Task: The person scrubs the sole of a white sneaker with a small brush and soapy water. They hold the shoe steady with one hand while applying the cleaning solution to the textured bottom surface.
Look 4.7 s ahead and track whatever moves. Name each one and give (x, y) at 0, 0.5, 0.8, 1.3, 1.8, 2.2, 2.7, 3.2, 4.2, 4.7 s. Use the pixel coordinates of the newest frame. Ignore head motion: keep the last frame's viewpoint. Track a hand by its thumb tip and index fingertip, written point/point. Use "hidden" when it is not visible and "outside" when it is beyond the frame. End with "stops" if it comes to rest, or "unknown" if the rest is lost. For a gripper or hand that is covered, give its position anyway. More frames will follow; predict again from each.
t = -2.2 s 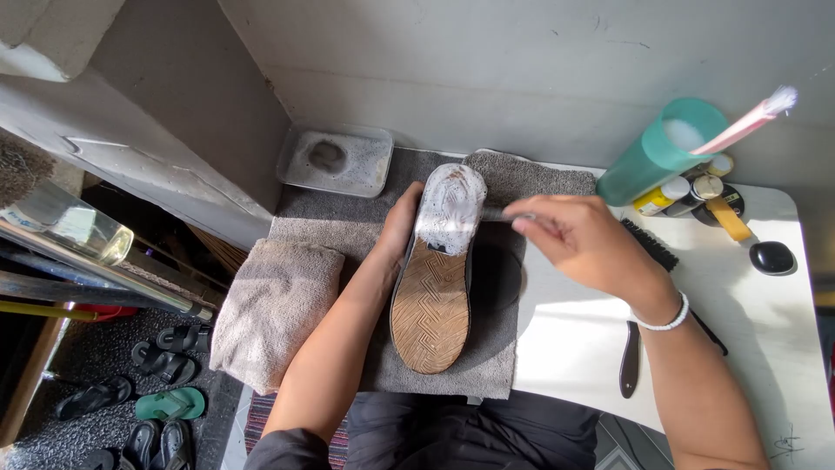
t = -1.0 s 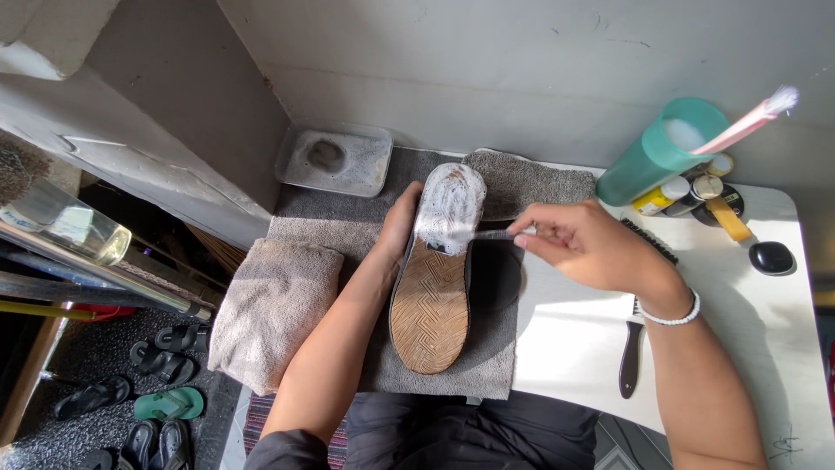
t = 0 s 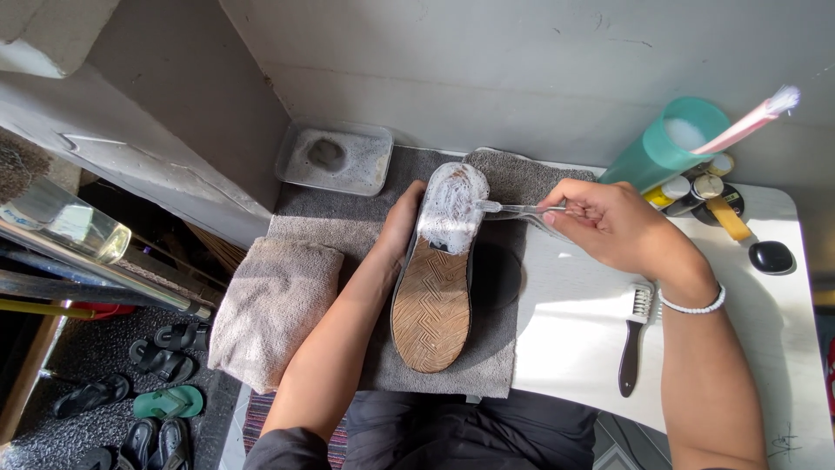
small clear-handled toothbrush: (527, 209) (519, 203) (503, 203) (503, 203) (497, 214) (488, 229) (500, 211) (503, 206) (489, 246) (487, 236)
right hand: (548, 217)/(547, 220) (537, 212)/(529, 212) (522, 215)/(511, 209) (521, 214)/(509, 209) (514, 222)/(499, 214) (511, 239)/(494, 235) (518, 224)/(503, 216) (524, 215)/(508, 210) (512, 250)/(494, 248) (512, 244)/(495, 240)

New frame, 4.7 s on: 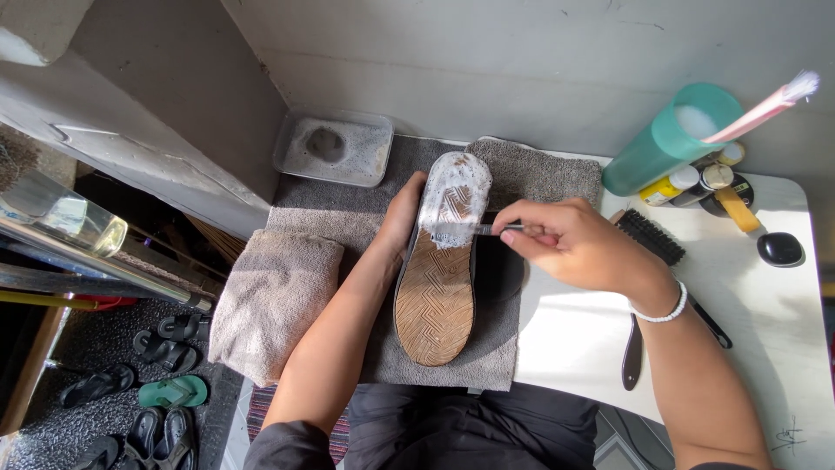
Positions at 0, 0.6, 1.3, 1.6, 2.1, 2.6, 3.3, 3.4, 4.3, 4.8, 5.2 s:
small clear-handled toothbrush: (488, 230) (488, 239) (489, 242) (513, 205) (504, 200) (507, 204) (495, 245) (498, 225) (505, 224) (501, 209) (498, 209)
right hand: (514, 237)/(496, 234) (513, 241)/(494, 238) (516, 244)/(501, 245) (535, 211)/(522, 209) (525, 210)/(515, 208) (528, 213)/(518, 210) (516, 250)/(508, 252) (527, 229)/(509, 241) (532, 230)/(521, 238) (528, 219)/(515, 219) (520, 218)/(510, 220)

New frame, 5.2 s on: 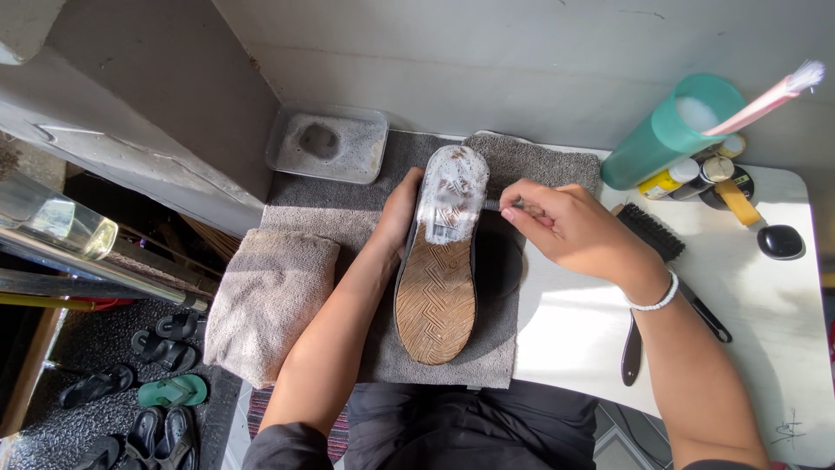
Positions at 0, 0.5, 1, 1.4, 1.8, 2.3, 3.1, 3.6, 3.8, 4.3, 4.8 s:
small clear-handled toothbrush: (494, 205) (496, 200) (503, 207) (500, 209) (490, 236) (495, 210) (496, 204) (495, 221) (492, 225) (496, 224) (506, 213)
right hand: (516, 214)/(507, 216) (514, 206)/(503, 209) (526, 213)/(526, 221) (526, 213)/(518, 216) (520, 242)/(495, 236) (519, 217)/(504, 220) (514, 211)/(491, 188) (508, 229)/(492, 222) (507, 234)/(492, 229) (512, 231)/(496, 224) (519, 220)/(505, 209)

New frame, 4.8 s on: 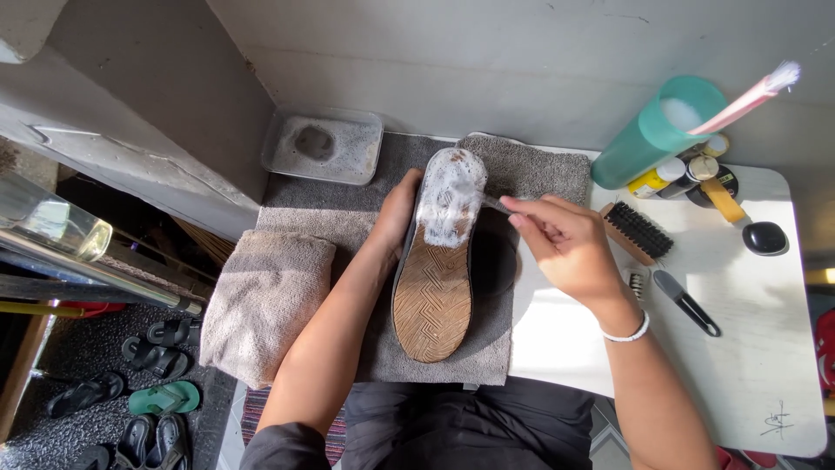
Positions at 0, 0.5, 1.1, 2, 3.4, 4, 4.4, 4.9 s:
small clear-handled toothbrush: (505, 209) (492, 233) (500, 225) (504, 233) (514, 231) (508, 232) (509, 231) (506, 219)
right hand: (517, 216)/(504, 204) (510, 236)/(500, 236) (518, 233)/(505, 235) (524, 241)/(514, 240) (530, 240)/(519, 242) (525, 240)/(513, 236) (525, 237)/(512, 233) (521, 224)/(512, 222)

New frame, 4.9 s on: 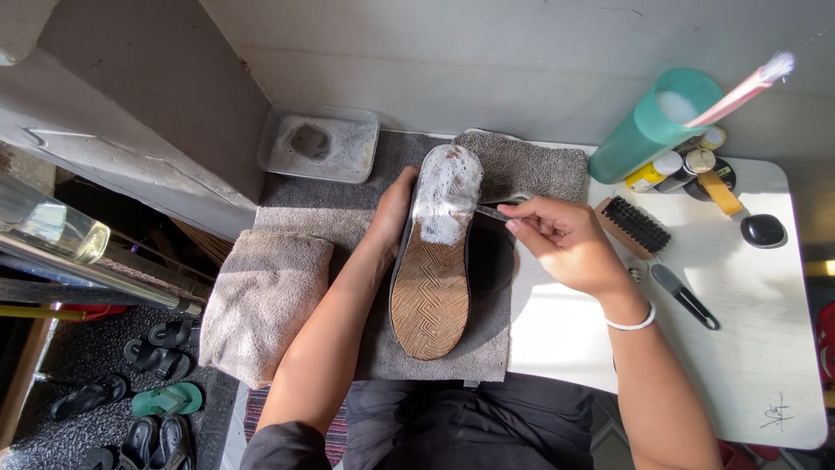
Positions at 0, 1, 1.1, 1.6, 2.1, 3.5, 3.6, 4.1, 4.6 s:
small clear-handled toothbrush: (501, 217) (499, 178) (487, 192) (494, 196) (512, 185) (512, 187) (513, 191) (505, 199) (493, 206)
right hand: (515, 222)/(507, 220) (510, 190)/(504, 182) (499, 200)/(492, 194) (504, 201)/(494, 195) (524, 199)/(517, 190) (526, 197)/(518, 190) (523, 199)/(514, 192) (521, 207)/(509, 198) (504, 212)/(495, 206)

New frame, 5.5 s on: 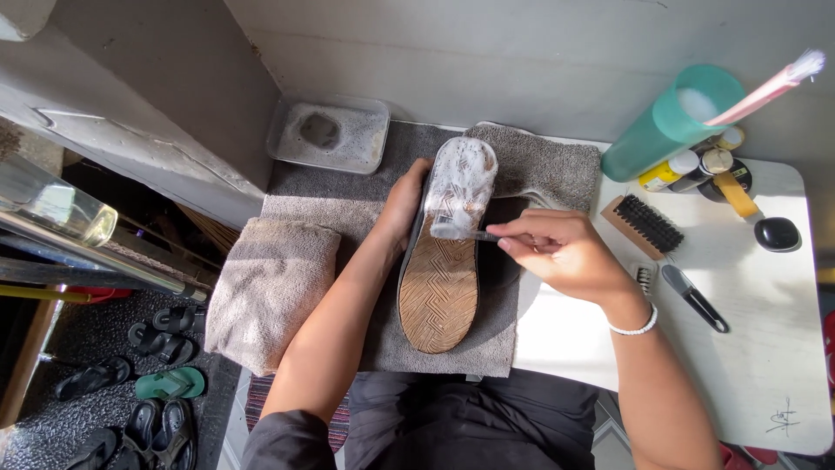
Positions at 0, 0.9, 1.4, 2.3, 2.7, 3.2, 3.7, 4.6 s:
small clear-handled toothbrush: (485, 236) (506, 202) (496, 228) (504, 201) (493, 232) (494, 229) (503, 212) (510, 196)
right hand: (503, 238)/(493, 236) (520, 208)/(508, 199) (513, 232)/(503, 228) (520, 211)/(510, 199) (512, 236)/(501, 230) (514, 233)/(501, 227) (516, 217)/(505, 206) (524, 205)/(515, 191)

